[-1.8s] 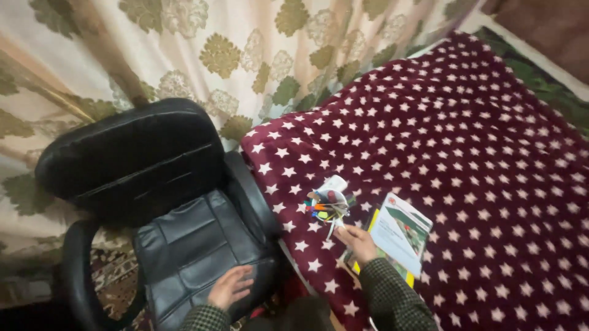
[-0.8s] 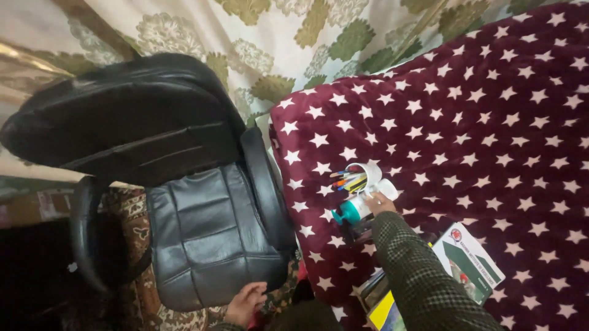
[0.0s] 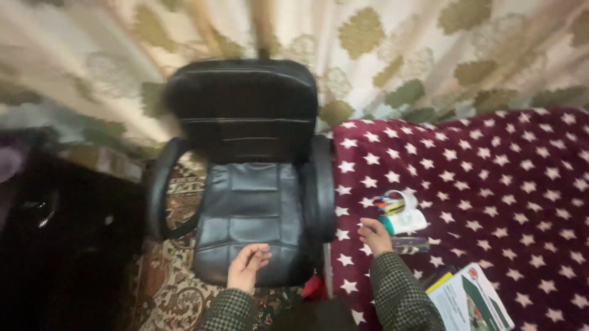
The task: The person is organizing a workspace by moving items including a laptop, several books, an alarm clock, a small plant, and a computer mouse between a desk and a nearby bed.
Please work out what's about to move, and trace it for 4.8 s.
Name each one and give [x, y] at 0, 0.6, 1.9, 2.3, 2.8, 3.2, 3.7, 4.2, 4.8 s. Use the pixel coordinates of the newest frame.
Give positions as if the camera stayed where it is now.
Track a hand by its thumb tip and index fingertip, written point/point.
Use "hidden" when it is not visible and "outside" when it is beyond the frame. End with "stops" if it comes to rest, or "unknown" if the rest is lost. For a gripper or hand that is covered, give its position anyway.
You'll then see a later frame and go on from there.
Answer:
left hand: [258, 250]/[265, 246] outside outside outside outside outside outside outside outside
right hand: [360, 226]/[362, 219] [220, 282]/[216, 272] outside outside outside outside outside outside outside

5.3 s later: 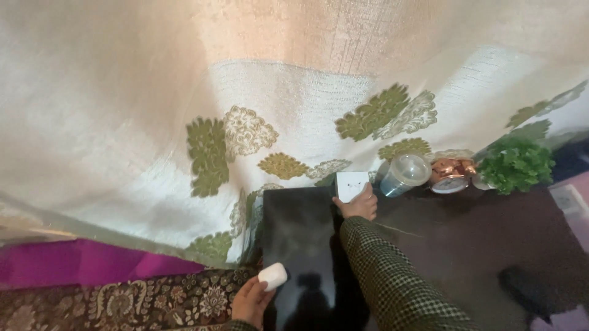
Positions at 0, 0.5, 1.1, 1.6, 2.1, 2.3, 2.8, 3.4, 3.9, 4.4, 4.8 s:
small white earbud case: [272, 276] [271, 274] [323, 297] outside outside outside hidden hidden hidden hidden hidden
white earbuds box: [352, 187] [369, 222] outside outside outside outside hidden hidden hidden outside outside
left hand: [263, 280]/[264, 277] [263, 277]/[264, 272] [312, 296]/[315, 285] outside outside outside outside unknown
right hand: [333, 199]/[371, 185] [357, 236]/[387, 226] outside outside outside outside unknown

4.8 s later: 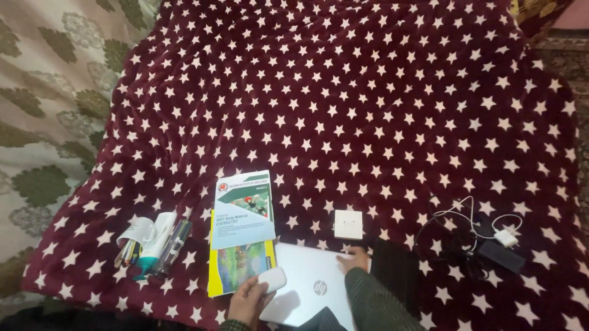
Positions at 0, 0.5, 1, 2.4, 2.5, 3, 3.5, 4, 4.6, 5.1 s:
small white earbud case: [271, 279] [305, 255] [325, 252] [312, 240] [311, 240] [311, 240] hidden hidden hidden hidden
left hand: [266, 283]/[263, 278] [291, 265]/[289, 254] [272, 287]/[271, 277] outside outside outside outside outside outside outside
right hand: [338, 256]/[347, 251] [307, 257]/[307, 254] [324, 250]/[329, 255] [244, 284]/[242, 279] [226, 301]/[227, 299] outside outside outside outside outside

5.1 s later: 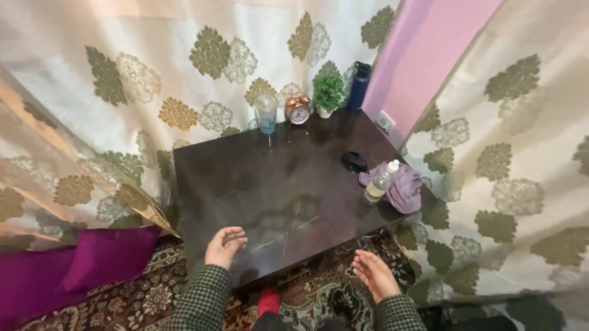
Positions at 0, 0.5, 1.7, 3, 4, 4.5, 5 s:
clear and blue plastic tumbler: [267, 114] [267, 114] [274, 116] [335, 245] outside outside outside
left hand: [240, 238]/[239, 231] [238, 185]/[238, 183] [259, 107]/[262, 113] [308, 228]/[316, 232] outside outside outside
right hand: [364, 251]/[356, 251] [342, 189]/[338, 190] [286, 106]/[285, 110] [367, 259]/[358, 254] outside unknown

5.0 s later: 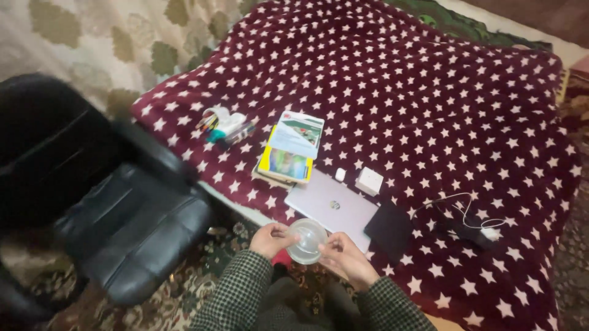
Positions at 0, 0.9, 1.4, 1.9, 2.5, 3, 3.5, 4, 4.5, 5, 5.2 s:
clear and blue plastic tumbler: [306, 241] [336, 154] [334, 151] [331, 157] [331, 159] [331, 159] [331, 159] [331, 159] hidden hidden hidden
left hand: [299, 237]/[287, 232] [326, 168]/[322, 157] [326, 158]/[324, 153] [322, 166]/[321, 157] [313, 131]/[306, 124] [297, 148]/[283, 137] [258, 210]/[237, 197] [161, 296]/[136, 288] outside outside outside
right hand: [319, 244]/[327, 244] [340, 171]/[347, 164] [335, 166]/[339, 161] [337, 178]/[339, 172] [361, 154]/[364, 154] [345, 157]/[345, 153] [310, 196]/[307, 191] [219, 234]/[216, 229] outside outside outside

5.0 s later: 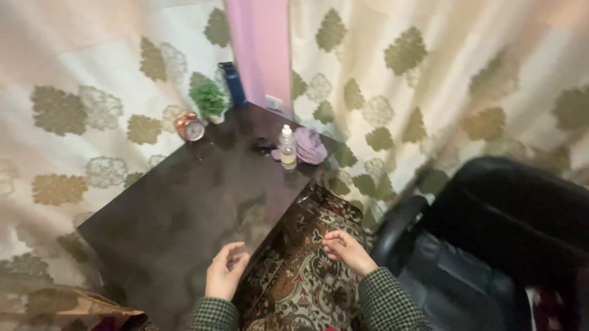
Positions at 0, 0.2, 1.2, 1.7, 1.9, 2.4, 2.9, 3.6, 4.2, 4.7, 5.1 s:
copper twin-bell alarm clock: [190, 127] [190, 127] [193, 124] [191, 124] [194, 127] [203, 131] [270, 177] [302, 227] outside outside outside
left hand: [246, 256]/[244, 246] [241, 229]/[240, 222] [192, 127]/[187, 121] [184, 121]/[182, 123] [187, 128]/[186, 130] [181, 125]/[186, 130] [242, 180]/[244, 178] [272, 227]/[280, 218] [331, 307]/[345, 294] outside outside
right hand: [328, 240]/[326, 239] [323, 214]/[321, 217] unknown

